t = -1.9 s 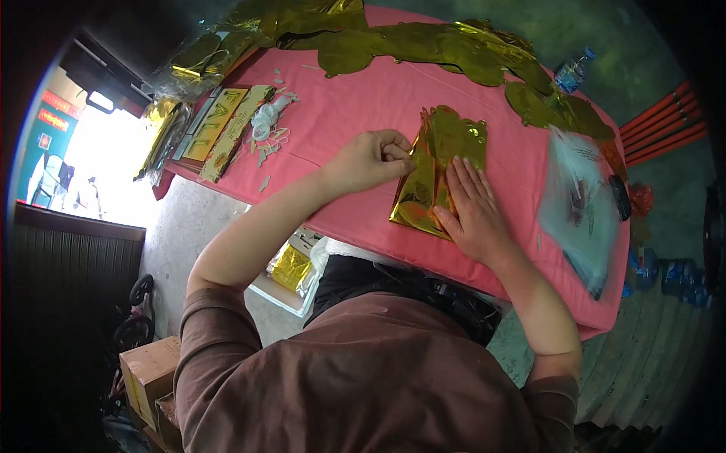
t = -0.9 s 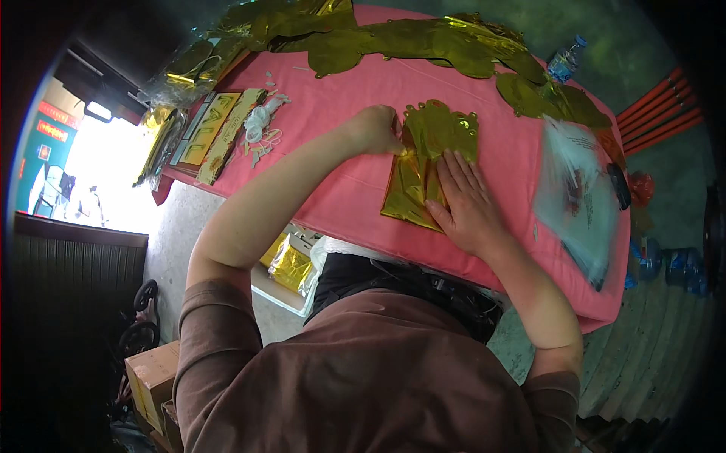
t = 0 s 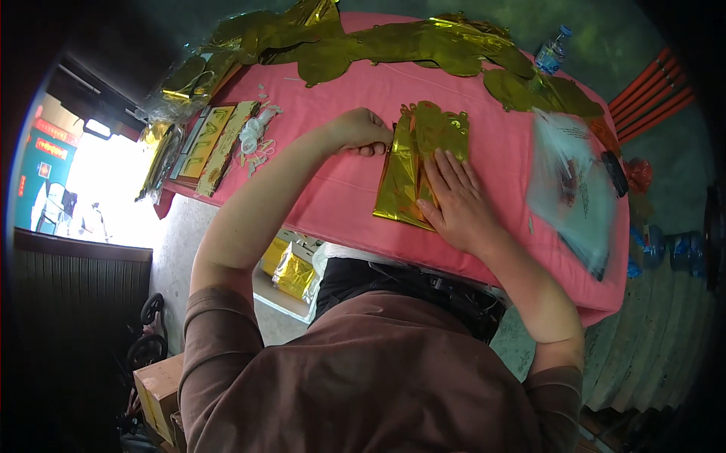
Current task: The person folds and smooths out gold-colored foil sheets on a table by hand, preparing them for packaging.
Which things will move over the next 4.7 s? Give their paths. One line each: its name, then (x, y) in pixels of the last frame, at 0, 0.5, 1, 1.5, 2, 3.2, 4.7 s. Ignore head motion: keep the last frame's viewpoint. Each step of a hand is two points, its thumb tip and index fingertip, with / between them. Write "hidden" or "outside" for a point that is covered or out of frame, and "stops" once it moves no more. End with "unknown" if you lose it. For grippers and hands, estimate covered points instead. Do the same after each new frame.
left hand: (391, 140)/(384, 148) (390, 146)/(385, 147) (392, 148)/(387, 151) (396, 156)/(392, 150) (402, 162)/(393, 149) (375, 184)/(384, 170) (368, 155)/(370, 140)
right hand: (423, 199)/(433, 156) (421, 201)/(413, 166) unknown

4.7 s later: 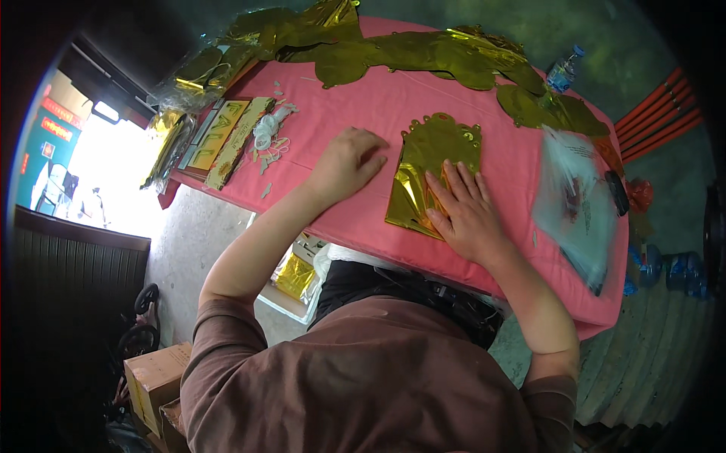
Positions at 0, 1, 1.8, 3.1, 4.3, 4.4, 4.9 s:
left hand: (381, 160)/(384, 146) (383, 173)/(395, 164) (385, 176)/(404, 169) (400, 154)/(403, 136) (406, 188)/(400, 152) (406, 171)/(394, 142) (418, 149)/(400, 138)

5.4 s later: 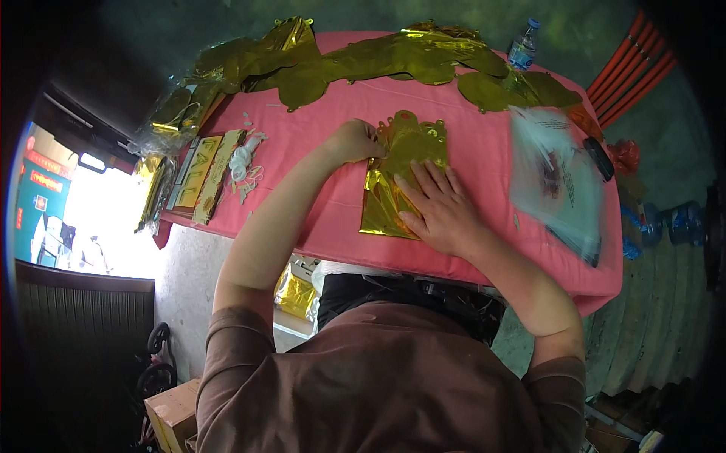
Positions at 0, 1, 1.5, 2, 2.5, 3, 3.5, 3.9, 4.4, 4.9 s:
folded gold foil sheet: (405, 177) (407, 192) (414, 214) (417, 227) (419, 229) (417, 228) (405, 232) stops
left hand: (380, 157)/(376, 149) (379, 173)/(383, 157) (373, 186)/(380, 173) (372, 213)/(377, 205) (389, 250)/(393, 218) (387, 250)/(389, 220) (383, 249)/(388, 225) (357, 224)/(361, 214) (370, 220)/(377, 208) (374, 213)/(380, 204)

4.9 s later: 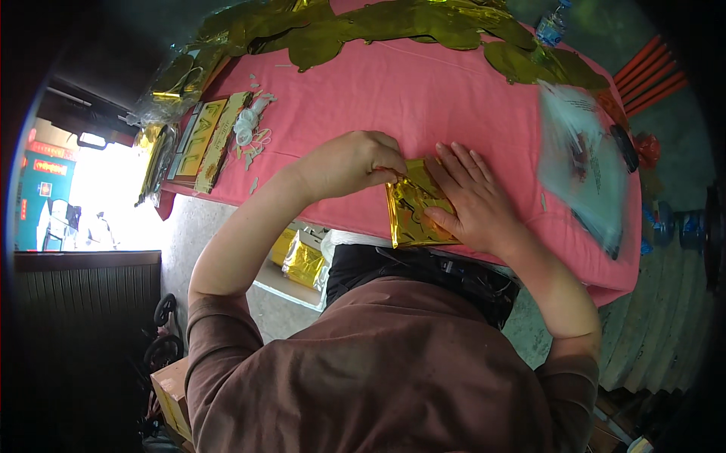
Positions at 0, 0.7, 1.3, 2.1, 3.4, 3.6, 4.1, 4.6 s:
folded gold foil sheet: (428, 202) (427, 203) (426, 203) (433, 218) (448, 106) (447, 108) (461, 102) (462, 107)
left hand: (394, 181)/(400, 171) (382, 193)/(392, 183) (373, 206)/(396, 185) (386, 226)/(403, 203) (425, 138)/(432, 132) (430, 142)/(436, 133) (366, 136)/(388, 138) (246, 102)/(236, 91)
right hand: (429, 209)/(434, 159) (430, 208)/(434, 156) (431, 209)/(433, 156) (435, 229)/(441, 172) (457, 137)/(454, 138) (458, 138)/(455, 137) (467, 133)/(466, 134) (470, 140)/(472, 140)

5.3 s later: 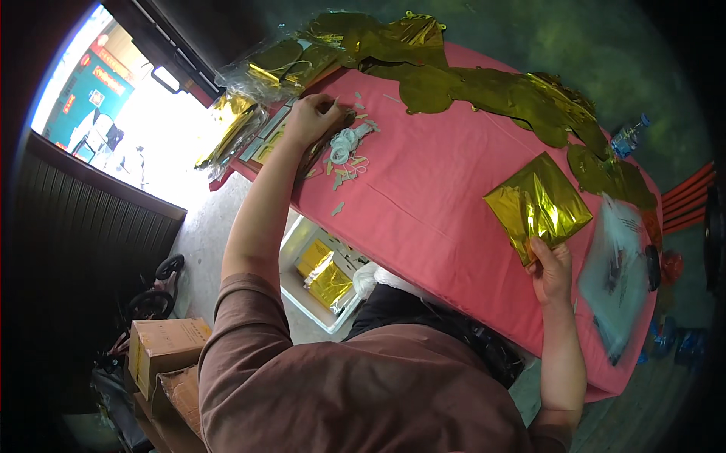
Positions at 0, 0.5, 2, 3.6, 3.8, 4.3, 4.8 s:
folded gold foil sheet: (538, 206) (535, 208) (535, 206) (570, 204) (570, 202) (546, 206) (478, 215)
cardboard backing card: (284, 138) (276, 153) (282, 157) (460, 223) stops
small white ribbon coil: hidden hidden hidden (419, 122) (454, 170) (477, 222) hidden
left hand: (342, 109)/(333, 101) (327, 138)/(317, 137) (290, 190)/(301, 178) (418, 123)/(412, 129) (456, 171)/(452, 171) (439, 185)/(443, 163) (458, 215)/(475, 195)
right hand: (535, 238)/(535, 237) (531, 238)/(533, 241) (531, 239)/(532, 239) (560, 235)/(561, 230) (561, 232)/(562, 227) (543, 235)/(541, 236) (475, 233)/(475, 234)

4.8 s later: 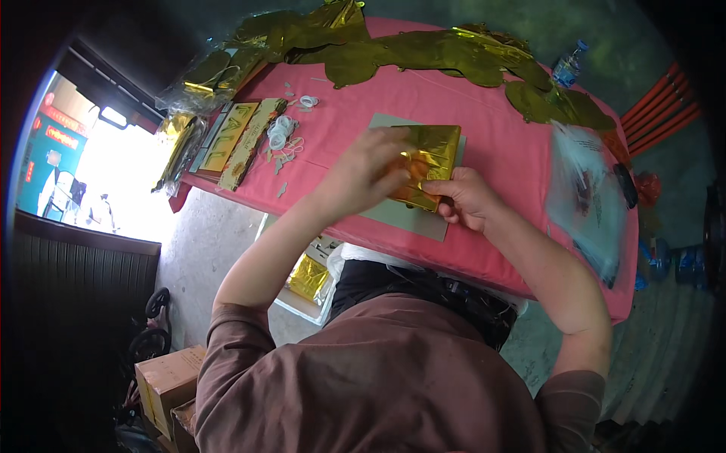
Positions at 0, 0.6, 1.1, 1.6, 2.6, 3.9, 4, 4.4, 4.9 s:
left hand: (398, 168)/(410, 144) (421, 202)/(434, 167) (421, 198)/(434, 163) (401, 168)/(411, 132) (408, 207)/(422, 179) (410, 196)/(419, 183) (410, 206)/(421, 190) (411, 210)/(423, 192) (411, 203)/(423, 190)
right hand: (422, 183)/(423, 184) (449, 189)/(455, 171) (421, 201)/(441, 146) (419, 212)/(441, 146) (427, 196)/(435, 147) unknown

